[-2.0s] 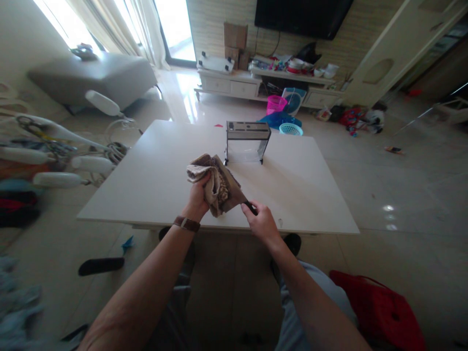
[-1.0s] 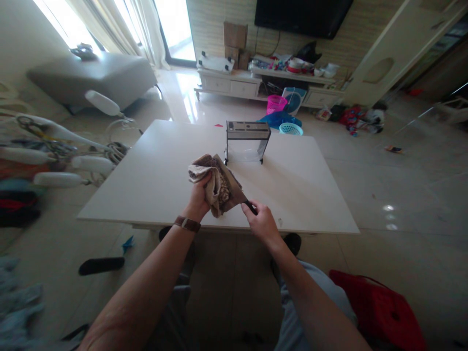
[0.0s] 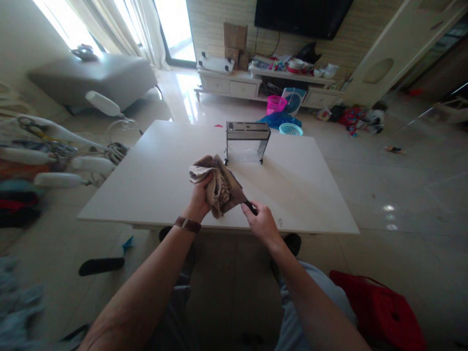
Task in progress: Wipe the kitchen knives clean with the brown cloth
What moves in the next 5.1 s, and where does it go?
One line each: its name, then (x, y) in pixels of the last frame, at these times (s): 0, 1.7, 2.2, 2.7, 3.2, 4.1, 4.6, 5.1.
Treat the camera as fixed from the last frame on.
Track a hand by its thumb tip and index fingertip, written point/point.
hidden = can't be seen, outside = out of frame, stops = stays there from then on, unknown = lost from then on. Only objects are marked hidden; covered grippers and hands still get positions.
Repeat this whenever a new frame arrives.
brown patterned cloth: (213, 182) (204, 179) (227, 191) (215, 185) (202, 179) (213, 181) (210, 180) (214, 182)
black-handled cleaver: (235, 194) (230, 194) (240, 182) (232, 188) (227, 191) (236, 178) (238, 175) (234, 182)
left hand: (213, 173)/(216, 173) (206, 168)/(210, 167) (231, 183)/(230, 181) unknown
right hand: (241, 204)/(241, 211) (240, 206)/(241, 213) (244, 198)/(243, 205) (239, 201)/(238, 208) (242, 200)/(238, 216) (239, 210)/(246, 212) (240, 209)/(247, 211) (232, 216)/(236, 215)

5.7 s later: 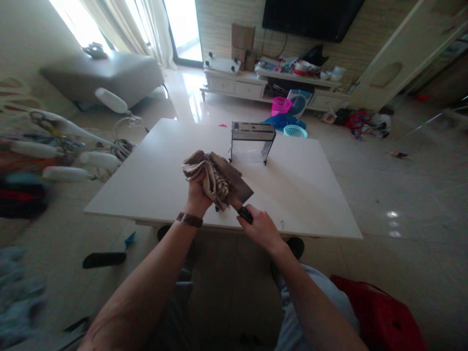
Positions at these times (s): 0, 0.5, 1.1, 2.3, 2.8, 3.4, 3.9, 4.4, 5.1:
brown patterned cloth: (209, 178) (211, 179) (214, 180) (217, 181) stops
left hand: (207, 166)/(211, 161) (210, 167)/(215, 164) (213, 169)/(218, 168) (216, 170)/(221, 170) stops

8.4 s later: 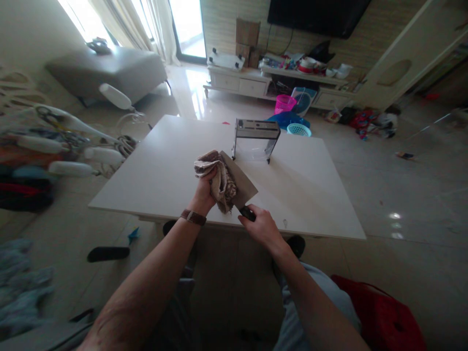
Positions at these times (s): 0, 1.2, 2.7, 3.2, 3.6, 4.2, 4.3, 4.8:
brown patterned cloth: (217, 178) hidden (204, 172) (198, 170) (229, 183) (226, 180) (226, 182) (230, 184)
black-handled cleaver: (241, 184) (235, 186) (232, 184) (231, 181) (249, 172) (244, 170) (241, 170) (246, 174)
right hand: (240, 217)/(242, 219) (239, 218)/(241, 217) (235, 217)/(235, 214) (237, 216)/(236, 213) (243, 206)/(244, 201) (240, 208)/(241, 202) stops

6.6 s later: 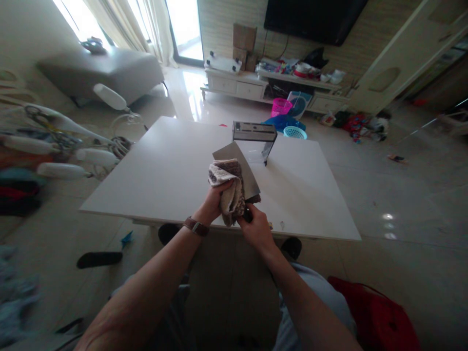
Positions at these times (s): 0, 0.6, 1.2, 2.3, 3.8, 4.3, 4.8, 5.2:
brown patterned cloth: (228, 187) (229, 187) (229, 188) (229, 188) (220, 183) (232, 191) (232, 192) (236, 194)

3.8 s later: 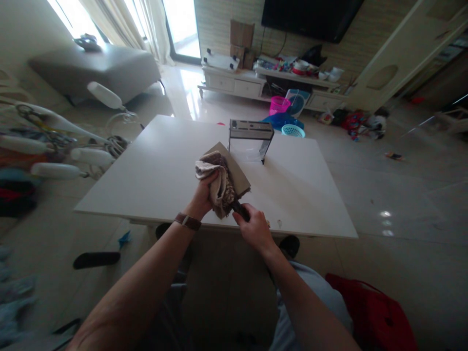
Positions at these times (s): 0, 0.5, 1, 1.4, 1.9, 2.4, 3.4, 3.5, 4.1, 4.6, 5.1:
brown patterned cloth: (216, 181) (229, 189) (229, 191) (233, 192) (232, 193) (232, 192) (225, 187) (222, 184) (204, 176) (197, 174) (191, 171)
black-handled cleaver: (235, 177) (240, 172) (240, 171) (241, 171) (240, 171) (240, 171) (239, 174) (238, 175) (229, 181) (226, 182) (224, 182)
left hand: (217, 169)/(222, 170) (236, 181)/(233, 179) (235, 182)/(233, 180) (241, 186)/(236, 183) (239, 185)/(236, 183) (240, 185)/(236, 183) (232, 180)/(228, 177) (229, 178)/(226, 174) (207, 166)/(207, 164) (199, 161)/(198, 159) (191, 158)/(193, 157)
right hand: (234, 214)/(235, 216) (239, 210)/(237, 209) (240, 211)/(238, 207) (241, 212)/(239, 207) (242, 211)/(239, 207) (241, 211)/(239, 208) (238, 209)/(237, 208) (237, 209)/(236, 208) (234, 214)/(233, 212) stops

